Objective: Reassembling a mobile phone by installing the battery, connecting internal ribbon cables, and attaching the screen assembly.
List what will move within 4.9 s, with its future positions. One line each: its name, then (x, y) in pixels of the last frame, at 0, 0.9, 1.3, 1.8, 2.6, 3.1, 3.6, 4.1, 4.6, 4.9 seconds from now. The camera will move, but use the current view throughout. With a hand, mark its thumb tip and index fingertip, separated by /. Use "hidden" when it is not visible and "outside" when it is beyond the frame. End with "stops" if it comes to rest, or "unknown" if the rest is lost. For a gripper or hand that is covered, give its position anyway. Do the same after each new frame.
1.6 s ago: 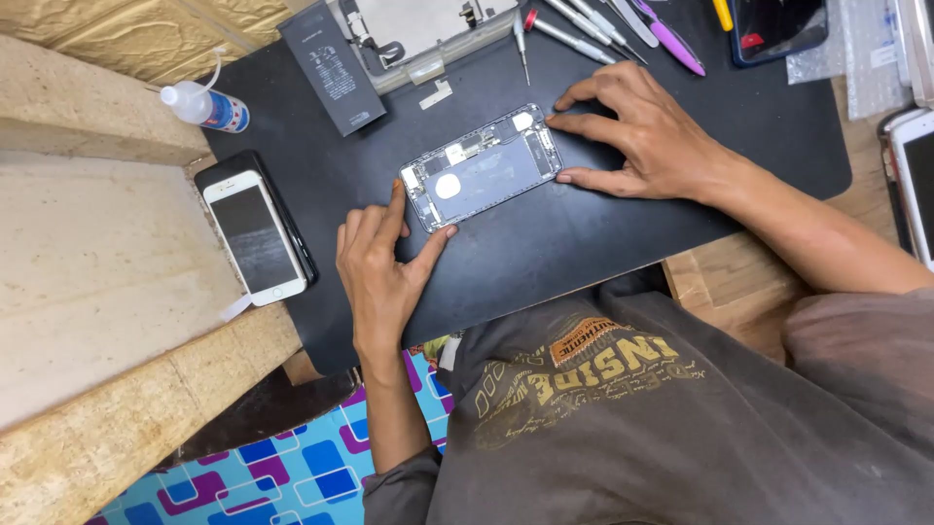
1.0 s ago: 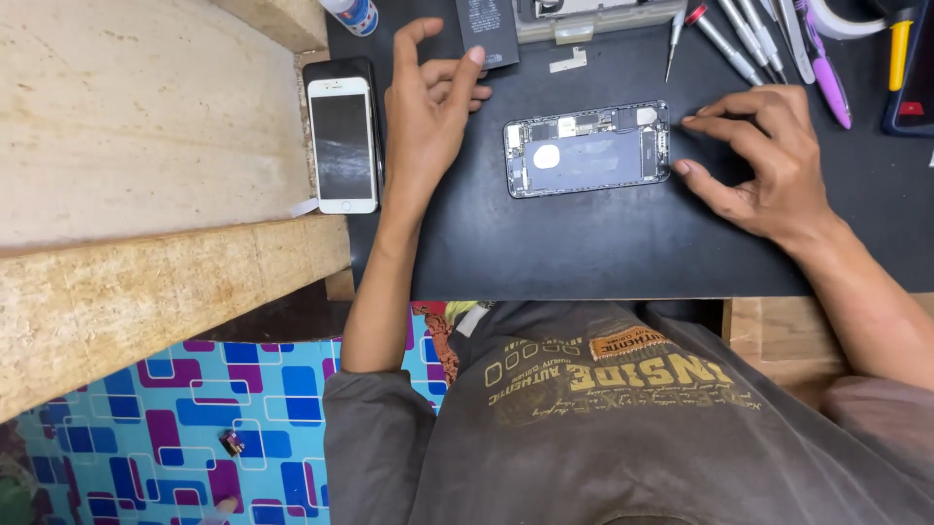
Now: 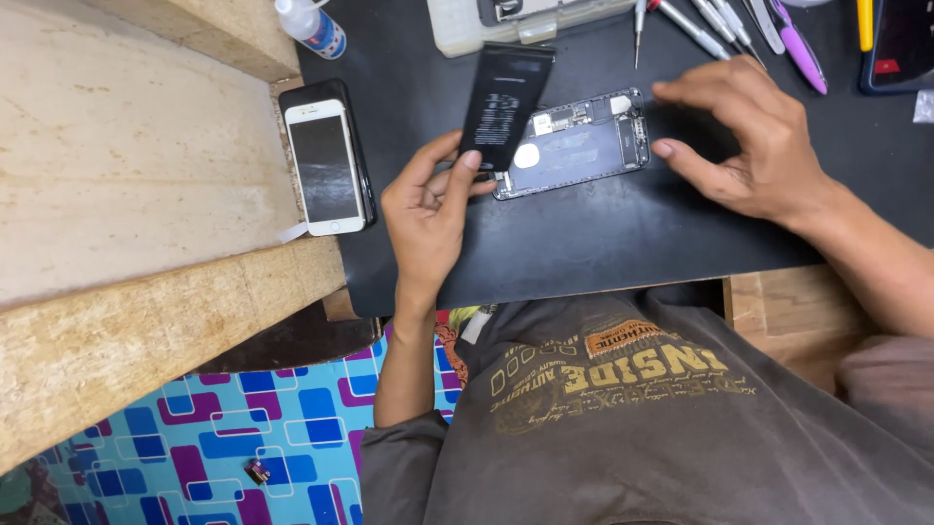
black phone battery: (504, 106) (568, 125) (566, 141) (567, 130) (568, 163) (568, 167) (574, 172) (572, 161) stops
left hand: (472, 159)/(467, 135) (505, 155)/(505, 139) (519, 178)/(507, 139) (523, 166)/(519, 171) (532, 175)/(529, 151) (532, 179)/(521, 201) (538, 186)/(530, 200) (525, 195)/(529, 171) (514, 180)/(514, 181) (521, 168)/(523, 141)
right hand: (654, 139)/(663, 91) (621, 119)/(639, 128) (634, 140)/(635, 147) (614, 132)/(612, 136) (610, 143)/(608, 119) (616, 155)/(610, 113) (599, 202)/(605, 127) (598, 189)/(602, 105) (598, 185)/(609, 109) (600, 192)/(611, 114)

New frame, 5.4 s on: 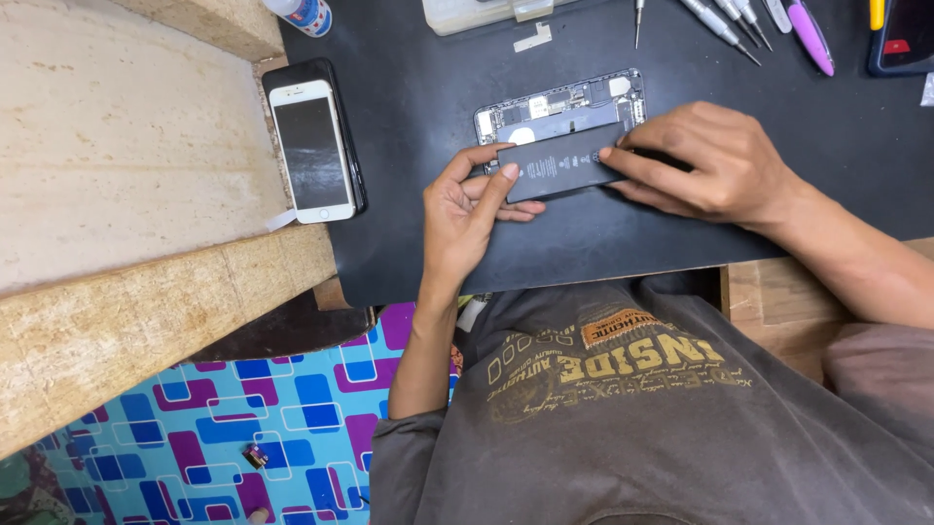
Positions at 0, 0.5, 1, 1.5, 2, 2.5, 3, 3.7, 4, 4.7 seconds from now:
black phone battery: (562, 163) (566, 138) stops
right hand: (612, 178)/(609, 153) (617, 138)/(623, 132) (612, 135)/(614, 127) (608, 137)/(610, 127) (585, 166)/(580, 101) (582, 163)/(578, 101) (575, 166)/(580, 102) (588, 166)/(578, 99) (608, 158)/(608, 95) (609, 157)/(620, 76)

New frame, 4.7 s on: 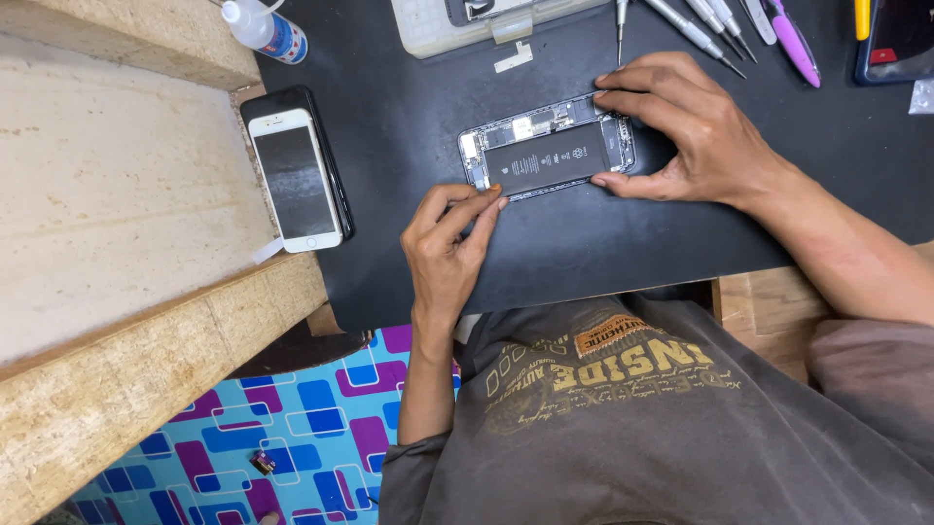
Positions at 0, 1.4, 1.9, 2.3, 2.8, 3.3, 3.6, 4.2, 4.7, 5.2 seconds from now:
left hand: (502, 199)/(498, 194) (500, 192)/(500, 192) (494, 193)/(499, 189) (499, 193)/(502, 183) (553, 218)/(536, 167) (558, 223)/(534, 171) (557, 223)/(533, 170) (567, 230)/(541, 167) (562, 229)/(532, 172) (561, 229)/(533, 172)
right hand: (590, 179)/(597, 100) (595, 179)/(589, 89) (596, 175)/(584, 92) (600, 168)/(586, 100) (589, 192)/(572, 124) (592, 182)/(589, 145) (591, 181)/(587, 144) (591, 186)/(568, 155) (587, 189)/(553, 159) (583, 196)/(559, 167)

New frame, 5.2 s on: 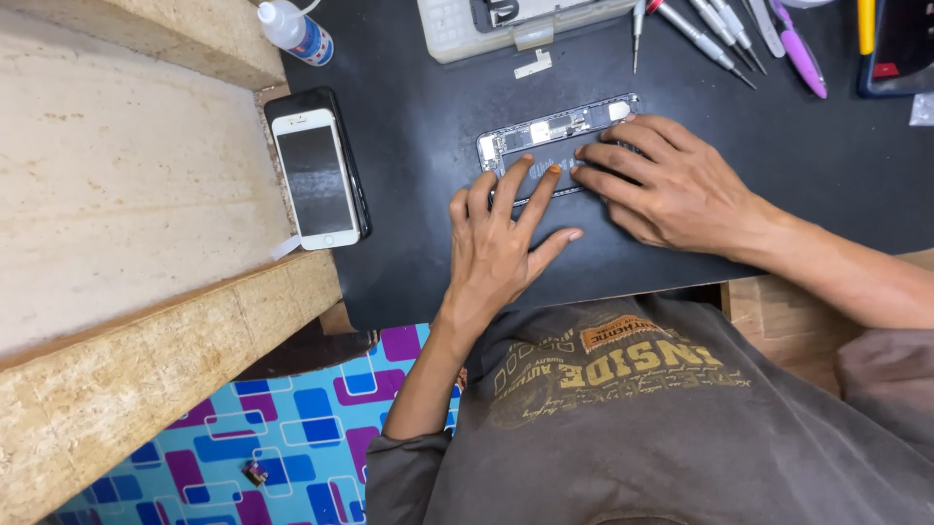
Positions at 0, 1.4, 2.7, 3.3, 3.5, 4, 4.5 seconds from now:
black rubber air blower with yellow nozzle: (867, 22) (867, 22) hidden (684, 53) (554, 88) (564, 60) (710, 47)
left hand: (580, 228)/(553, 172) (586, 233)/(564, 170) (574, 223)/(548, 180) (499, 186)/(491, 166) (460, 187)/(466, 157) (476, 187)/(480, 160) (513, 189)/(492, 159)
right hand: (601, 196)/(578, 168) (585, 196)/(576, 126) unknown

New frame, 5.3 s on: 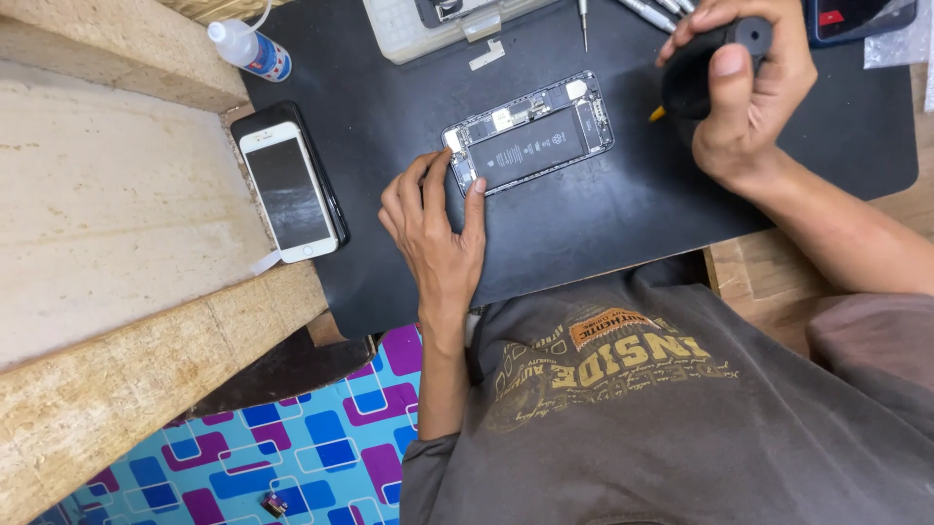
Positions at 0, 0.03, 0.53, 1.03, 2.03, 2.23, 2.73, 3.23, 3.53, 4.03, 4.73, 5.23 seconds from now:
black rubber air blower with yellow nozzle: (703, 76) (699, 79) (636, 76) (615, 21) (575, 77) (710, 45) (732, 31) (416, 131) (424, 138) (430, 138) (491, 89) (469, 119)
left hand: (477, 182)/(450, 154) (477, 182)/(450, 154) (478, 182)/(449, 155) (477, 182)/(448, 154) (469, 185)/(446, 158) (462, 183)/(446, 156) (453, 182)/(445, 153) (432, 187)/(432, 155) (429, 188)/(430, 155) (433, 189)/(431, 158) (435, 189)/(434, 157) (463, 180)/(456, 150)
right hand: (730, 45)/(699, 25) (734, 42)/(696, 31) (630, 28)/(634, 64) (560, 7)/(583, 21) (522, 78)/(557, 39) (667, 25)/outside outside (417, 93)/(405, 96) (399, 93)/(430, 119) (401, 86)/(437, 112) (481, 31)/(480, 46) (442, 46)/(480, 76)

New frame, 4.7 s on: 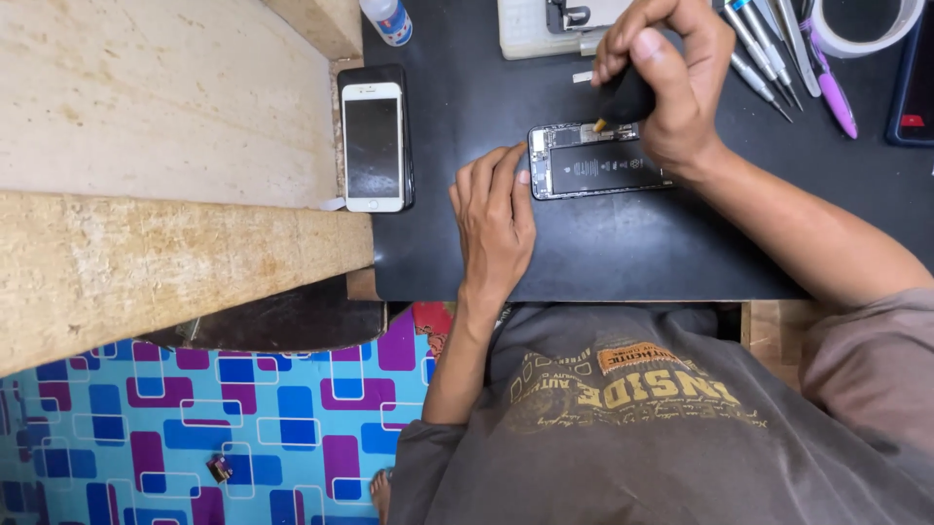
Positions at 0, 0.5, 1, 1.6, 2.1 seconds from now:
black rubber air blower with yellow nozzle: (632, 88) (601, 109) (591, 107) (577, 131) (634, 77)
left hand: (521, 177)/(526, 150) (547, 178)/(549, 149) (560, 180)/(552, 154) (506, 181)/(521, 153) (511, 178)/(524, 155)
right hand: (633, 38)/(618, 54) (592, 43)/(609, 81) (589, 41)/(587, 85) (564, 64)/(579, 107) (646, 14)/(637, 53)

